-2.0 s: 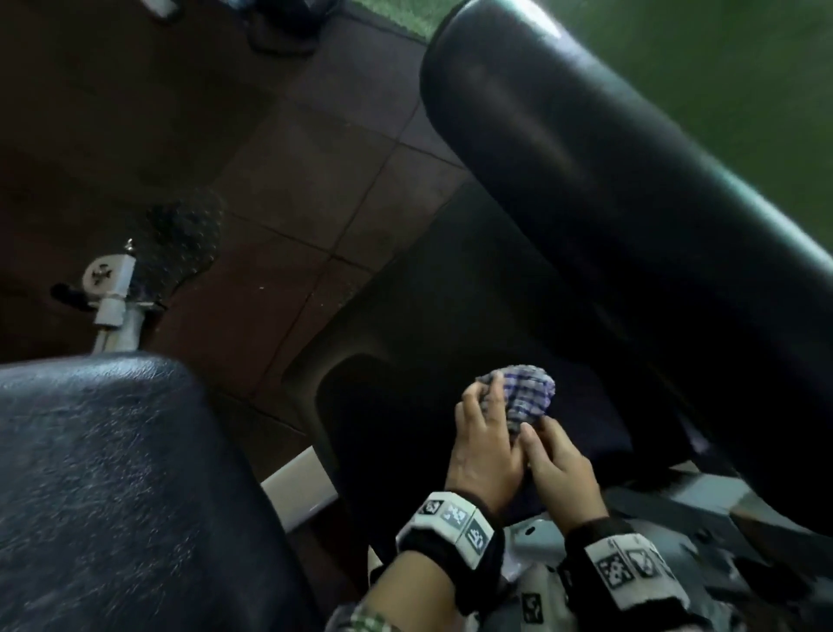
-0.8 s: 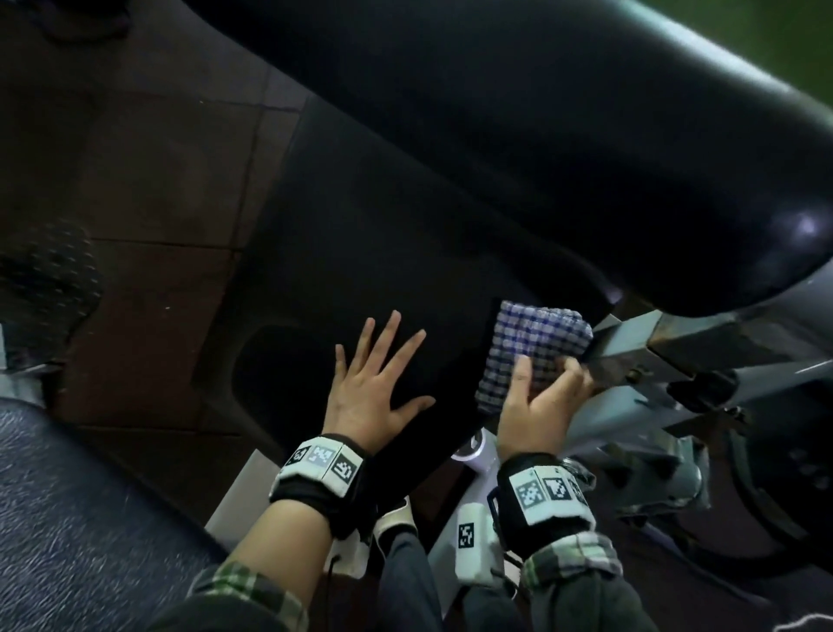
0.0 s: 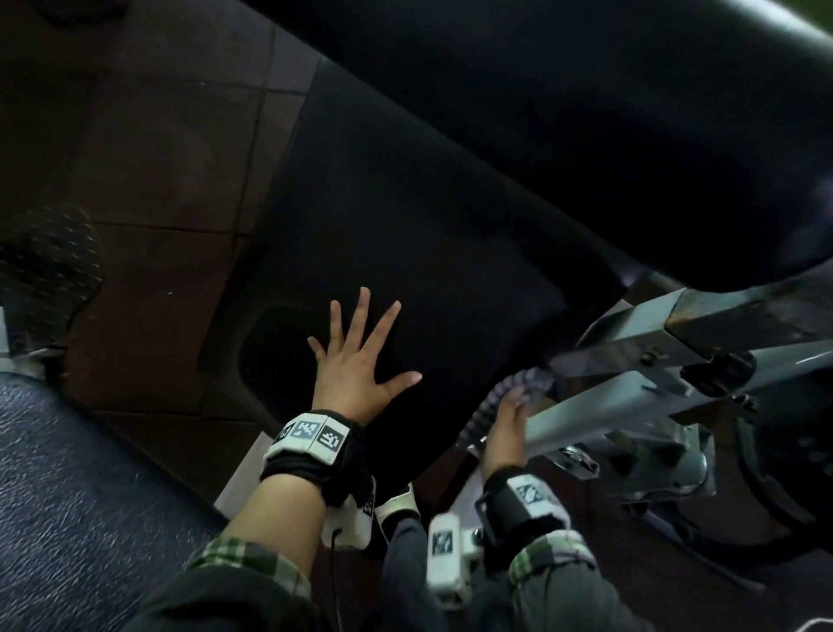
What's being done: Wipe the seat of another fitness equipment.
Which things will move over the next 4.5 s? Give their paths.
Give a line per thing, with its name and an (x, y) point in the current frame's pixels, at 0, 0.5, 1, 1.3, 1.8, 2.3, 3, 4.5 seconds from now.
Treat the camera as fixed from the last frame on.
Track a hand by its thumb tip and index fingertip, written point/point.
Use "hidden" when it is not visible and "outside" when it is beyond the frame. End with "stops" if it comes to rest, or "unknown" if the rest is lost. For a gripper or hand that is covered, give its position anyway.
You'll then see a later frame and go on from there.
blue and white checkered cloth: (505, 397) (526, 372) (498, 402) (476, 415) (476, 420) (470, 422) (399, 487) (241, 423)
left hand: (420, 375)/(395, 303) (420, 375)/(396, 302) (420, 373)/(396, 299) (425, 391)/(382, 360) (456, 440)/(469, 444) (458, 442)/(456, 442) (366, 478)/(363, 491) (247, 415)/(251, 423)
right hand: (516, 383)/(518, 380) (539, 346)/(541, 352) (500, 376)/(515, 373) (469, 404)/(479, 399) (485, 416)/(486, 414) (476, 328)/(460, 296) (470, 336)/(457, 279) (456, 328)/(455, 256)

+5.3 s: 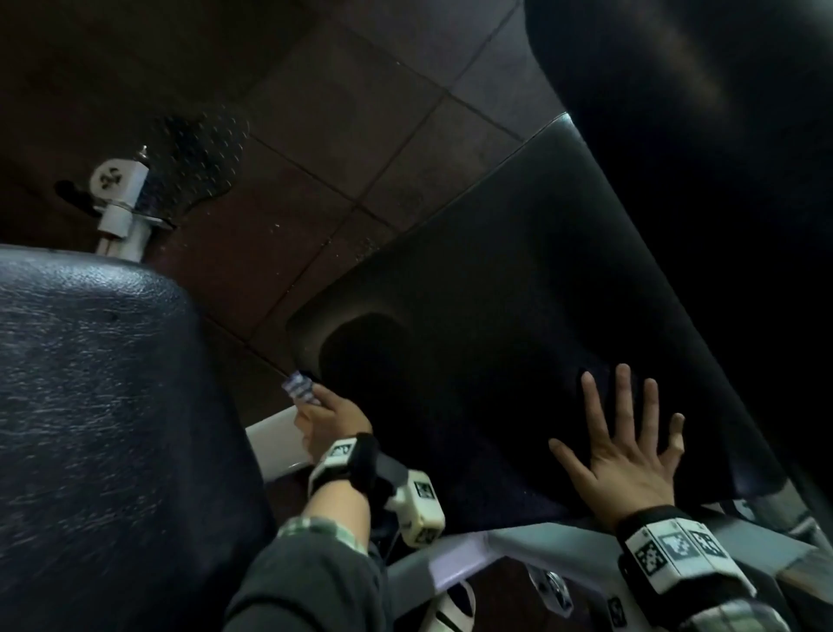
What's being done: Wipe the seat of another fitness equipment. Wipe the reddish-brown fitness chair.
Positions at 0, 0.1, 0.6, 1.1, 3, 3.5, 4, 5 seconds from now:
blue and white checkered cloth: (299, 388) (300, 386) (293, 302) (397, 225) (507, 140) (459, 308) hidden hidden
left hand: (315, 386)/(299, 395) (314, 386)/(303, 397) (298, 304)/(292, 311) (420, 218)/(414, 221) (511, 165)/(502, 146) (449, 323)/(462, 288) unknown
right hand: (550, 439)/(585, 372) (553, 441)/(586, 374) (550, 349)/(637, 285) (551, 340)/(644, 282) unknown

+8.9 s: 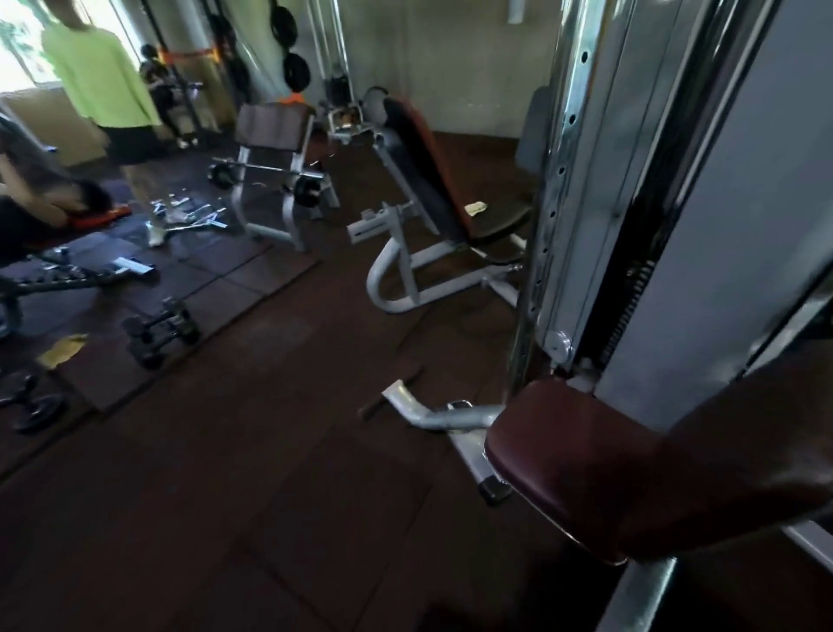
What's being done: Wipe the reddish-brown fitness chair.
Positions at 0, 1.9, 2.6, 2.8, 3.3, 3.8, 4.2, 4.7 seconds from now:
blue and white checkered cloth: hidden (542, 474) (597, 478) (584, 480) (608, 524) (621, 474) (586, 473) (597, 517)

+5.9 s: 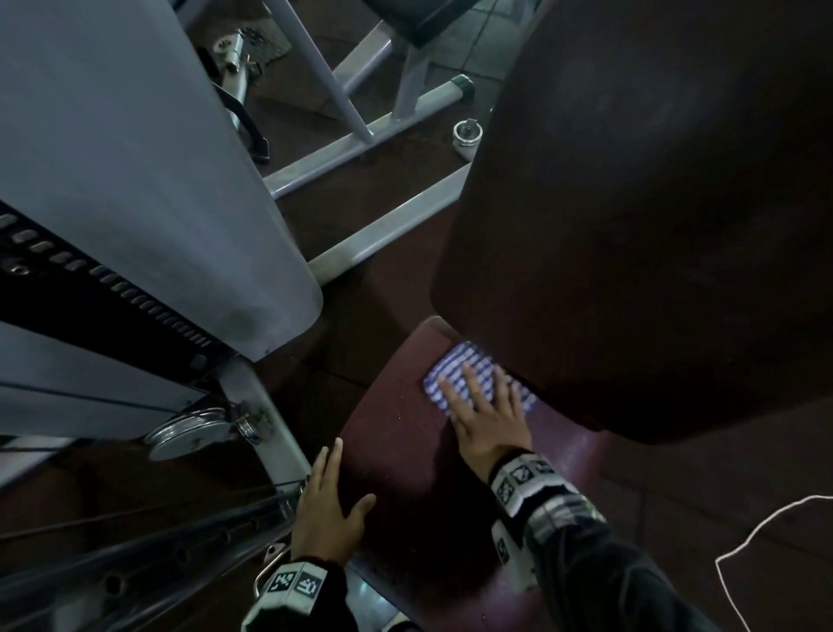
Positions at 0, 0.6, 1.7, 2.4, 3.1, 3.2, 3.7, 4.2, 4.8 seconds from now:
blue and white checkered cloth: (471, 381) (476, 381) (461, 373) (441, 356) (448, 363) (432, 359) (451, 422) (431, 463) (441, 474)
left hand: (371, 496)/(335, 438) (372, 496)/(333, 437) (374, 497)/(333, 437) (374, 495)/(335, 435) (356, 509)/(324, 465) stops
right hand: (456, 413)/(443, 371) (461, 413)/(445, 374) (455, 409)/(434, 369) (447, 383)/(428, 348) (440, 398)/(430, 355) (411, 390)/(398, 352) (457, 477)/(418, 432) (442, 517)/(399, 481) (451, 532)/(408, 492)

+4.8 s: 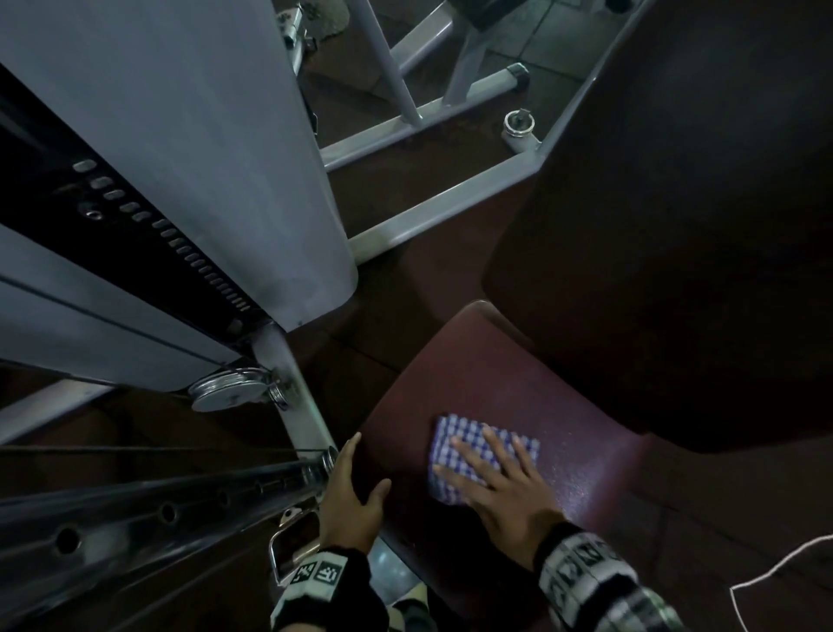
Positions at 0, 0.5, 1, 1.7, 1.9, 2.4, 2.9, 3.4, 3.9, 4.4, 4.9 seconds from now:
blue and white checkered cloth: (475, 456) (489, 428) (559, 418) (572, 420) (527, 471) (564, 433) (543, 576) (512, 546) (523, 488) (520, 518) (515, 556)
left hand: (386, 483)/(357, 434) (383, 484)/(358, 435) (384, 482)/(357, 432) (384, 482)/(357, 433) (383, 484)/(356, 433) (384, 481)/(357, 436) (383, 480)/(356, 434) (384, 479)/(355, 434) (385, 480)/(356, 435) (539, 526)/(493, 477) (576, 588)/(536, 525)
right hand: (481, 514)/(441, 470) (483, 481)/(455, 427) (537, 456)/(530, 409) (553, 456)/(546, 405) (518, 504)/(495, 465) (547, 462)/(531, 426) (563, 626)/(510, 603) (513, 599)/(472, 561) (513, 526)/(484, 493) (569, 454)/(566, 410) (568, 454)/(561, 413)

